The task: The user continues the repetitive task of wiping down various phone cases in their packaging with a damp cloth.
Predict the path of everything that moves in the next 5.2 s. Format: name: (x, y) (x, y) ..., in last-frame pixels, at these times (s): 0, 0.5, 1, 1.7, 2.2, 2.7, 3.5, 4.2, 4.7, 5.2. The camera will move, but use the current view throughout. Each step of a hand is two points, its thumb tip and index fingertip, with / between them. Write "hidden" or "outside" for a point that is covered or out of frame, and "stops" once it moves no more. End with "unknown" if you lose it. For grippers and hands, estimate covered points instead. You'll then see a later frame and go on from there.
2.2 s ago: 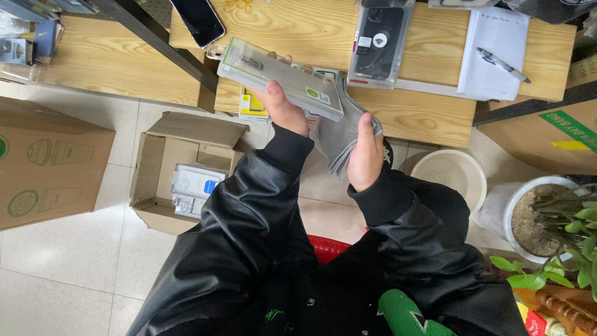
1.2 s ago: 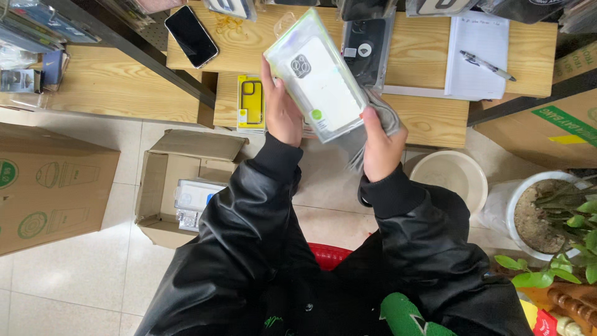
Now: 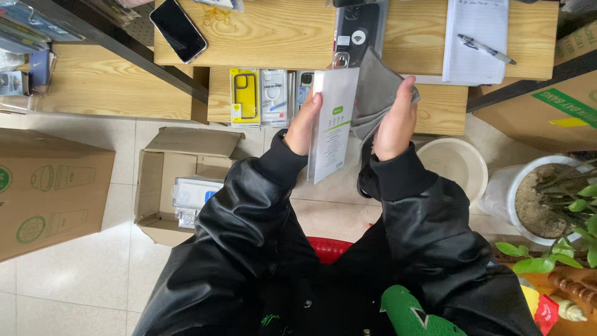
white and green boxed phone case: (334, 123) (329, 143) (282, 86) (329, 97) (343, 99) (347, 113) (319, 82) (334, 103) (313, 95) (331, 153)
folded grey cloth: (376, 93) (347, 104) (298, 141) (350, 118) (366, 118) (368, 107) (347, 120) (355, 103) (364, 104) (355, 104)
left hand: (319, 98)/(336, 71) (322, 105)/(348, 92) (236, 66)/(270, 36) (341, 133)/(316, 55) (349, 150)/(331, 67) (345, 167)/(344, 82) (332, 127)/(301, 50) (333, 149)/(320, 67) (271, 102)/(280, 45) (318, 102)/(341, 102)
right hand: (414, 83)/(396, 74) (326, 143)/(333, 96) (289, 182)/(272, 152) (353, 141)/(344, 93) (363, 126)/(353, 84) (362, 105)/(354, 78) (348, 143)/(340, 101) (349, 105)/(347, 75) (378, 92)/(362, 88) (328, 152)/(323, 101)

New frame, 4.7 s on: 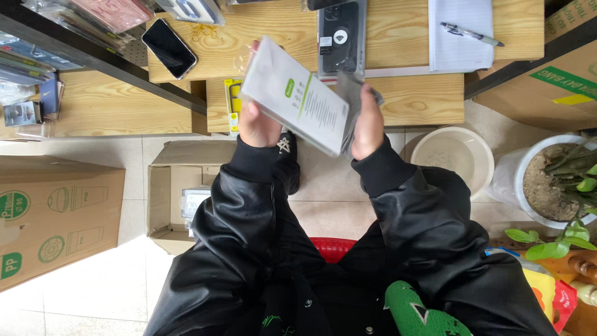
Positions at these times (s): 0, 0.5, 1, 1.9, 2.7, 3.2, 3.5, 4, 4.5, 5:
white and green boxed phone case: (296, 97) (321, 153) (299, 121) (253, 95) (314, 107) (336, 108) (323, 107) (309, 88) (337, 111) (303, 96)
folded grey cloth: (353, 101) (334, 102) (306, 125) (354, 118) (338, 123) (352, 89) (347, 103) (350, 98) (351, 89) (347, 96)
left hand: (254, 109)/(259, 53) (303, 103)/(327, 102) (263, 88)/(302, 75) (194, 84)/(228, 59) (315, 113)/(302, 60) (347, 156)/(331, 77) (334, 157)/(311, 68) (330, 134)/(287, 56) (349, 158)/(329, 76) (289, 134)/(268, 58)
right hand: (363, 88)/(349, 85) (313, 152)/(302, 102) (292, 176)/(272, 136) (380, 110)/(379, 101) (363, 130)/(331, 96) (361, 101)/(345, 65) (340, 98)/(335, 79) (371, 99)/(362, 91) (359, 107)/(345, 66) (337, 95)/(336, 74)

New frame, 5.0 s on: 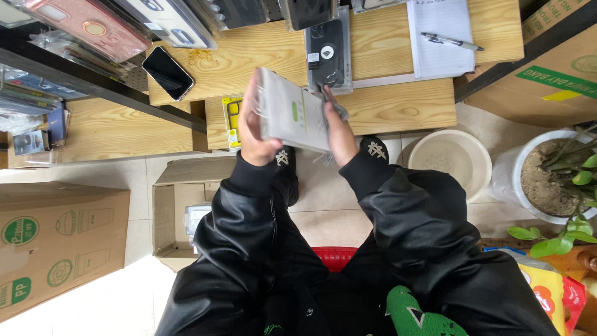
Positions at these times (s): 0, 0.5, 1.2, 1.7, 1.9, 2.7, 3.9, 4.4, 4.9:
white and green boxed phone case: (292, 110) (280, 99) (268, 94) (283, 99) (279, 105) (278, 103) (247, 91) (331, 126) (280, 109)
folded grey cloth: (336, 107) (346, 105) (336, 118) (344, 113) (349, 109) (344, 108) (339, 114) (336, 91) (327, 115)
left hand: (281, 147)/(258, 78) (238, 116)/(238, 84) (261, 126)/(211, 82) (253, 130)/(228, 88) (231, 117)/(232, 80) (218, 100)/(248, 81) (269, 113)/(208, 82) (352, 164)/(325, 98) (260, 129)/(240, 73)
right hand: (326, 107)/(324, 87) (359, 91)/(353, 85) (352, 105)/(349, 100) (356, 96)/(340, 89) (362, 92)/(343, 83) (343, 99)/(343, 97) (362, 100)/(358, 100) (346, 108)/(331, 75) (321, 95)/(327, 107)

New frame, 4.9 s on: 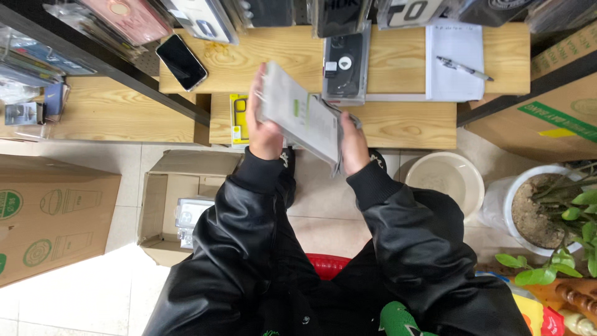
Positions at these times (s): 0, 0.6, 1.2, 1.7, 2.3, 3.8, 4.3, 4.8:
white and green boxed phone case: (298, 114) (306, 105) (352, 68) (357, 86) (348, 89) stops
folded grey cloth: (340, 126) (333, 163) (351, 125) (401, 110) (399, 110) (328, 143) (326, 143) (329, 148)
left hand: (277, 131)/(263, 74) (298, 84)/(262, 79) (348, 127)/(337, 84) (350, 104)/(332, 76) (350, 101)/(331, 73) (322, 150)/(311, 140) (316, 150)/(305, 144) (313, 142)/(304, 142)
right hand: (338, 105)/(339, 117) (327, 133)/(323, 134) (360, 93)/(357, 88) (433, 76)/(409, 82) (431, 78)/(434, 85) (353, 145)/(360, 118) (358, 145)/(362, 142) (362, 145)/(369, 140)

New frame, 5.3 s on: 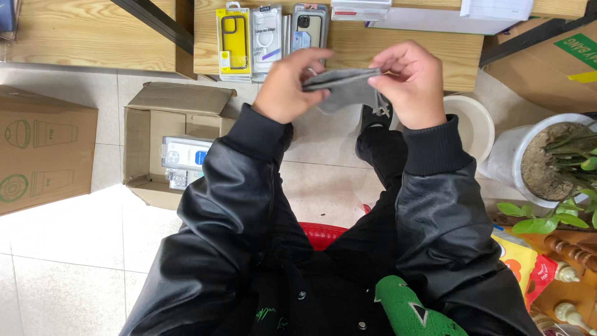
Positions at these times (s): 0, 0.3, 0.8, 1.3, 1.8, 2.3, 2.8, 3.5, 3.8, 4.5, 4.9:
folded grey cloth: (345, 89) (357, 103) (343, 92) (408, 49) (406, 51) (394, 73) (391, 110) (324, 100) (330, 104) (361, 58) (346, 80)
cream phone case in clear packaging with blue sticker: (309, 32) (309, 32) (309, 32) (309, 32) (314, 30) (383, 70) (344, 129) (300, 87) (301, 84) (331, 100) (319, 109)
left hand: (326, 99)/(334, 59) (356, 102)/(341, 100) (340, 48)/(330, 46) (329, 61)/(298, 33) (334, 66)/(305, 47) (358, 111)/(354, 81) (339, 118)/(327, 101) (300, 90)/(301, 74) (298, 85)/(297, 68) (337, 66)/(343, 46) (323, 80)/(355, 67)
right hand: (369, 82)/(377, 67) (358, 92)/(366, 72) (356, 85)/(349, 85) (421, 51)/(426, 42) (416, 47)/(421, 69) (397, 72)/(396, 81) (359, 119)/(367, 93) (340, 152)/(367, 97) (350, 120)/(355, 118) (350, 89)/(351, 55) (326, 126)/(322, 83)

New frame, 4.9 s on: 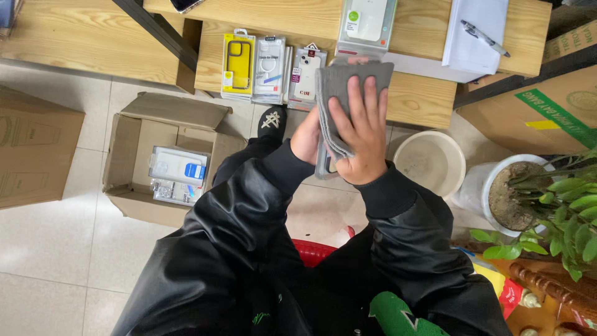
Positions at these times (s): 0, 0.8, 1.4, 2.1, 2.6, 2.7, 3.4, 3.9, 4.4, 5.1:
folded grey cloth: (351, 105) (393, 94) (330, 127) (375, 102) (329, 121) (318, 131) (375, 111) (335, 136) (314, 161) (388, 122)
cream phone case in clear packaging with blue sticker: (332, 126) (340, 122) (329, 95) (343, 125) (327, 93) (313, 91) (340, 119) (315, 100) (285, 92) (346, 139)
left hand: (327, 104)/(355, 95) (334, 92)/(363, 97) (314, 77)/(350, 78) (352, 107)/(352, 87) (305, 76)/(332, 82) (290, 76)/(330, 74) (352, 116)/(343, 86) (322, 87)/(310, 62) (274, 59)/(290, 62) (364, 132)/(369, 96)
right hand: (330, 144)/(330, 105) (376, 126)/(389, 74) (309, 169)/(305, 129) (380, 122)/(371, 84) (317, 159)/(313, 117) (302, 170)/(295, 132) (381, 132)/(380, 89) (334, 150)/(325, 119) (323, 171)/(300, 153) (396, 134)/(373, 114)

